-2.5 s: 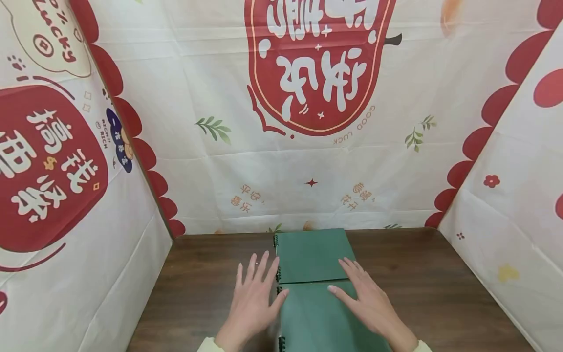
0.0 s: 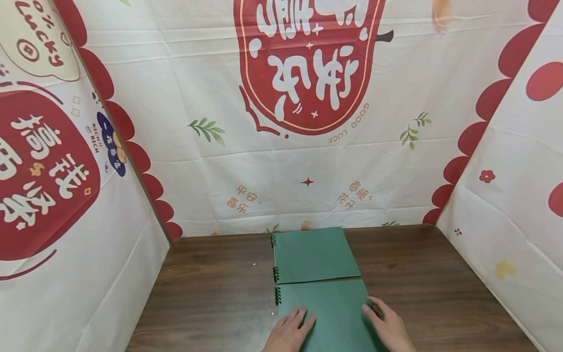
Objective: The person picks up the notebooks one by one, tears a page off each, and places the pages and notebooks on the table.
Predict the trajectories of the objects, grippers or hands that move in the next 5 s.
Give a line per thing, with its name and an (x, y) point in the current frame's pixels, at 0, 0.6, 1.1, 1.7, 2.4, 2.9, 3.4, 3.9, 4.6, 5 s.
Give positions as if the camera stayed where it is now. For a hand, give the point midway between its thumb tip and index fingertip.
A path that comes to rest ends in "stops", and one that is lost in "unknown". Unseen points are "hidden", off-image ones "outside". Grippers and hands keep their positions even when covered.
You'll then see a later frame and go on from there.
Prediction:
left hand: (328, 338) (326, 345) (327, 350) outside (323, 343) (322, 340) (319, 337) (315, 332) (311, 330) (309, 327)
right hand: (373, 300) (372, 300) (375, 299) (394, 292) (403, 290) (383, 296) (364, 302) (362, 312) (361, 316) (361, 317)

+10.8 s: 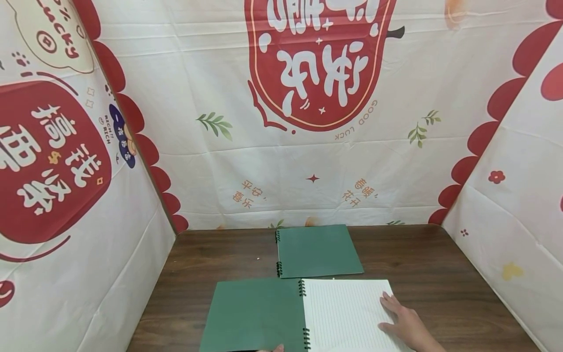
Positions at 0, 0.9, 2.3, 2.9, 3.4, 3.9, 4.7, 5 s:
green spiral notebook: (318, 251) (318, 251) (318, 251) (318, 252) (318, 252) (324, 251) (334, 251) (336, 251)

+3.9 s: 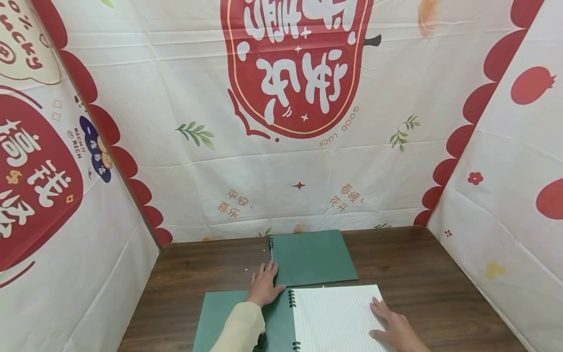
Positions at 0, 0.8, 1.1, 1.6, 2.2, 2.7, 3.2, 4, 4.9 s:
green spiral notebook: (313, 258) (322, 257) (325, 257) stops

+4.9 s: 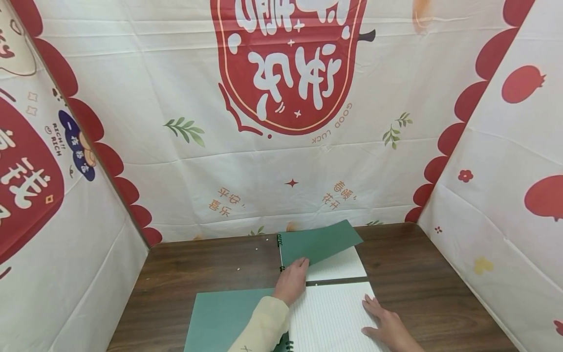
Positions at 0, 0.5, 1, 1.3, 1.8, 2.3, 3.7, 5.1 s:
green spiral notebook: (321, 253) (320, 252) (317, 251) (316, 251) (314, 251) (314, 251) (313, 253) (307, 253)
left hand: (315, 267) (312, 263) (309, 263) (307, 261) (304, 260) (302, 258) (294, 253) (285, 256)

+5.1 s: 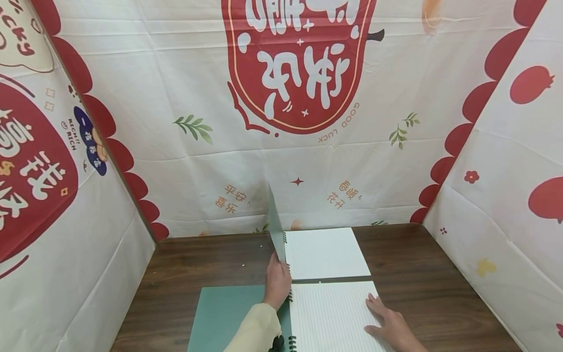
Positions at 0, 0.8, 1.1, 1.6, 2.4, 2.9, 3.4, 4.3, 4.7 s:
green spiral notebook: (312, 251) (302, 251) (300, 251) (296, 251) (292, 253) (290, 253) stops
left hand: (290, 254) (288, 262) (287, 268) (286, 270) (283, 272) (283, 276) (280, 275) (278, 279) (277, 280)

